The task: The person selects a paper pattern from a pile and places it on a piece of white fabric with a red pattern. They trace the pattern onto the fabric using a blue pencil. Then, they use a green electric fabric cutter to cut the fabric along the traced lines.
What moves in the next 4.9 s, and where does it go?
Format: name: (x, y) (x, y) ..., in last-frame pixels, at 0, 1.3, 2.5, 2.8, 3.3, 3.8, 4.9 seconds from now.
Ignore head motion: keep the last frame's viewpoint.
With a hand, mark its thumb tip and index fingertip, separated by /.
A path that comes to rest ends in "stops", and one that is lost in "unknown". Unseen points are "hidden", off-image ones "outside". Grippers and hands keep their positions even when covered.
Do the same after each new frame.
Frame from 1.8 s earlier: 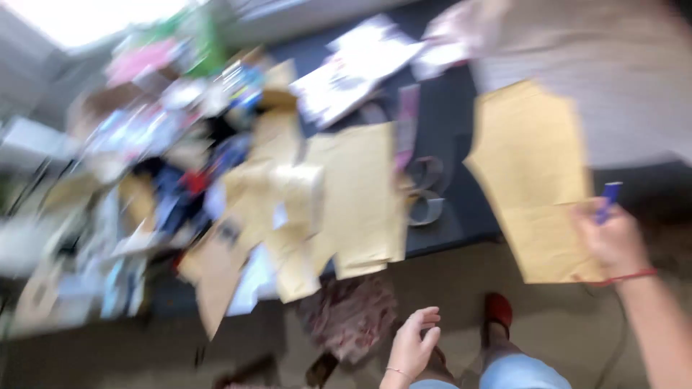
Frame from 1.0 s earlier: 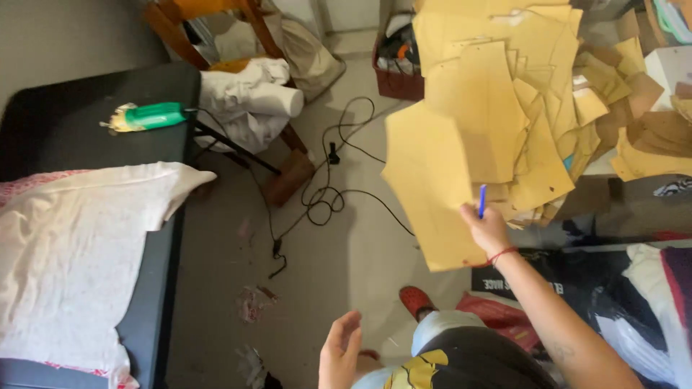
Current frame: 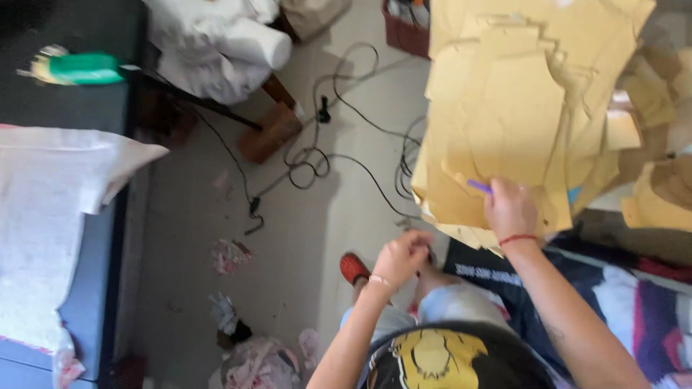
blue pencil: (480, 187) hidden hidden hidden (506, 199) (334, 190) outside
bunch of large tan paper patterns: (530, 86) (574, 92) (581, 101) (579, 105) (515, 107) hidden hidden
left hand: (426, 252)/(432, 243) (451, 197)/(452, 182) (562, 208)/(562, 178) (507, 205)/(503, 179) (403, 222)/(399, 213) (217, 342)/(220, 330) outside
right hand: (495, 196)/(493, 183) (571, 177)/(582, 162) (571, 182)/(584, 166) (564, 188)/(572, 177) (492, 216)/(495, 189) (324, 202)/(335, 200) outside

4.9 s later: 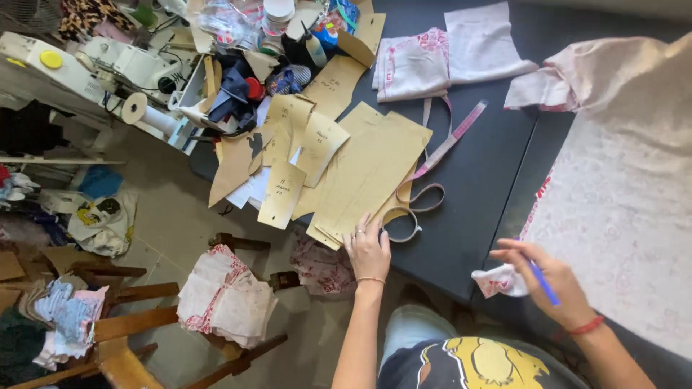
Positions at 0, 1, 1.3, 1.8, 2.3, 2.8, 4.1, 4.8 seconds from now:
blue pencil: (543, 282) (435, 209) (436, 152) (427, 58) (424, 50) (439, 43) (461, 121) (521, 93)
folded heart-print fabric piece: (416, 65) (416, 65) (416, 65) (413, 55) (426, 59) (429, 56) (494, 128) (498, 124)
cut fabric piece with red love print: hidden hidden hidden hidden hidden (387, 60) (441, 55) (422, 70)
long tan paper pattern sheets: (368, 178) (363, 163) stops
left hand: (387, 236)/(382, 222) (388, 221)/(383, 192) (382, 215)/(371, 192) (369, 205)/(370, 189) (366, 202)/(371, 185) (366, 198)/(370, 186) (451, 66)/(446, 71) (385, 171)/(386, 156)
right hand: (510, 261)/(498, 250) (423, 209)/(427, 189) (421, 151)/(425, 132) (422, 47)/(420, 36) (422, 47)/(415, 39) (428, 42)/(431, 30) (452, 113)/(455, 106) (512, 79)/(516, 71)

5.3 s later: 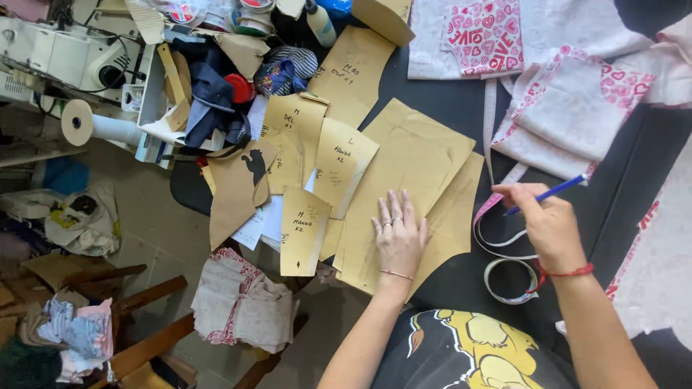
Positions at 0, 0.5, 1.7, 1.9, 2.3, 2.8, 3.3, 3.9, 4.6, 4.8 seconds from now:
blue pencil: (546, 194) (484, 215) (474, 214) (496, 203) (498, 198) (495, 204) (484, 204) (413, 36) outside outside
2XL paper sleeve pattern: hidden hidden hidden hidden hidden hidden hidden hidden (629, 235) (667, 295)
XL paper sleeve pattern: (383, 19) (383, 19) (383, 19) (383, 19) (383, 19) (383, 19) (383, 19) (389, 19) (430, 191) (430, 191)
long tan paper pattern sheets: (409, 189) (400, 182) (419, 214) (436, 200) (417, 224) stops
small M paper sleeve pattern: (303, 231) (303, 231) (303, 231) (303, 231) (312, 230) (294, 243) (334, 229) stops
brown cardboard pattern with black mark: (238, 191) (238, 191) (238, 191) (238, 191) (238, 191) (238, 191) (258, 194) (253, 201) (278, 192) (278, 192)
left hand: (422, 220)/(406, 193) (386, 226)/(386, 212) (429, 244)/(429, 221) (402, 235)/(395, 212) (313, 204)/(304, 193) (336, 180)/(309, 171) (308, 177)/(314, 165) (275, 132)/(284, 126) (652, 288)/outside outside
right hand: (516, 186)/(500, 188) (464, 207)/(446, 210) (450, 219)/(448, 220) (467, 212)/(473, 207) (467, 209)/(475, 196) (467, 220)/(473, 207) (461, 223)/(464, 209) (401, 50)/(401, 35) outside/(640, 254) outside

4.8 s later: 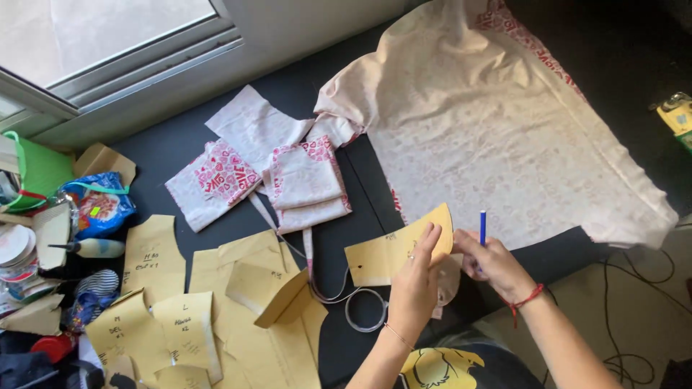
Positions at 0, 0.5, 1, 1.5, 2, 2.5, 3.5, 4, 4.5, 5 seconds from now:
blue pencil: (482, 232) (564, 170) (571, 109) (537, 156) (505, 165) (519, 160) (590, 155) (600, 161) (654, 137) (652, 146)
2XL paper sleeve pattern: (398, 249) (498, 205) (502, 155) (465, 189) (457, 195) (457, 194) (476, 173) stops
XL paper sleeve pattern: (268, 294) (268, 294) (268, 294) (268, 294) (268, 294) (265, 286) (521, 193) (530, 228) (536, 169) (563, 157)
left hand: (429, 264)/(437, 229) (512, 197)/(485, 180) (552, 171)/(541, 164) (555, 222)/(548, 205) (345, 278)/(328, 262) (320, 281)/(280, 260) (506, 218)/(498, 209) (532, 225)/(525, 223) (507, 179)/(501, 190) (522, 133)/(521, 117)
right hand: (456, 232)/(446, 245) (534, 180)/(521, 188) (531, 129)/(537, 123) (522, 175)/(520, 159) (509, 176)/(506, 160) (514, 174)/(519, 156) (556, 171)/(569, 163) (570, 175)/(575, 168) (619, 150)/(631, 151) (627, 152)/(643, 156)

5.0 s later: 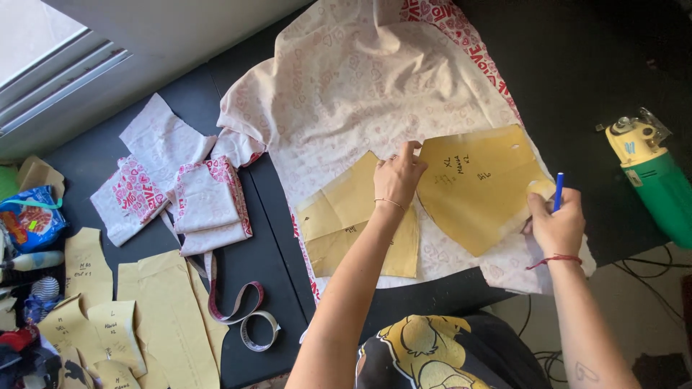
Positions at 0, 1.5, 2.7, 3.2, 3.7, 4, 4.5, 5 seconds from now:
blue pencil: (558, 192) (528, 226) (376, 259) (294, 246) (282, 189) (302, 190) (364, 145) (371, 168)
XL paper sleeve pattern: (481, 184) (484, 169) stops
left hand: (419, 167)/(417, 149) (346, 248)/(346, 239) (368, 262)/(340, 237) (366, 259)/(353, 240) (345, 252)/(336, 227) (344, 243)/(341, 218) (363, 265)/(342, 215) (352, 245)/(358, 210)
right hand: (531, 196)/(548, 203) (537, 207)/(507, 200) (362, 263)/(360, 233) (293, 261)/(292, 258) (279, 204)/(278, 200) (294, 196)/(294, 191) (353, 154)/(354, 151) (368, 166)/(362, 164)

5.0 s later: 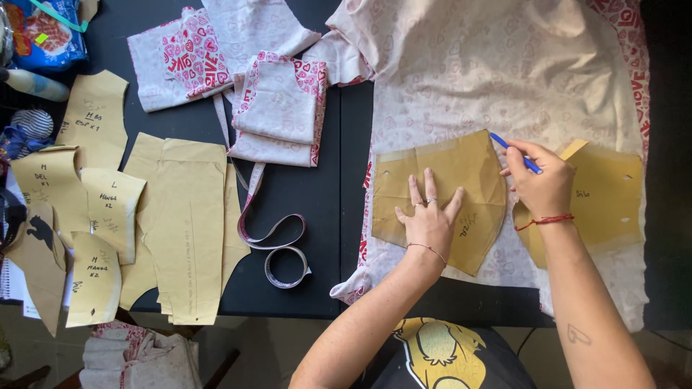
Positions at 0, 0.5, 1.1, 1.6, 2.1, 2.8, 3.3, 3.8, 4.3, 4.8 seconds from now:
blue pencil: (516, 153) (519, 226) (526, 276) (420, 249) (537, 286) (689, 257) (676, 263) (661, 262) (666, 268) (678, 262)
2XL paper sleeve pattern: (441, 200) (443, 199) (443, 199) (446, 198) (445, 201) (461, 201) stops
XL paper sleeve pattern: (589, 200) (589, 200) (589, 200) (589, 200) (589, 200) (566, 192) (567, 190) (559, 188) (556, 194) (556, 195)
left hand: (435, 223)/(458, 190) (446, 258)/(473, 198) (444, 239)/(461, 200) (404, 220)/(432, 208) (391, 209)/(433, 205) (628, 225)/(615, 177) (633, 214)/(612, 173) (557, 240)/(579, 184) (543, 256)/(572, 197) (545, 256)/(573, 197)
right hand: (515, 150)/(505, 145) (515, 224)/(511, 213) (502, 271)/(502, 264) (407, 250)/(405, 247) (527, 279)/(520, 272) (662, 259)/(667, 242) (653, 264)/(651, 252) (643, 259)/(640, 253) (654, 262)/(642, 260) (659, 259)/(657, 251)

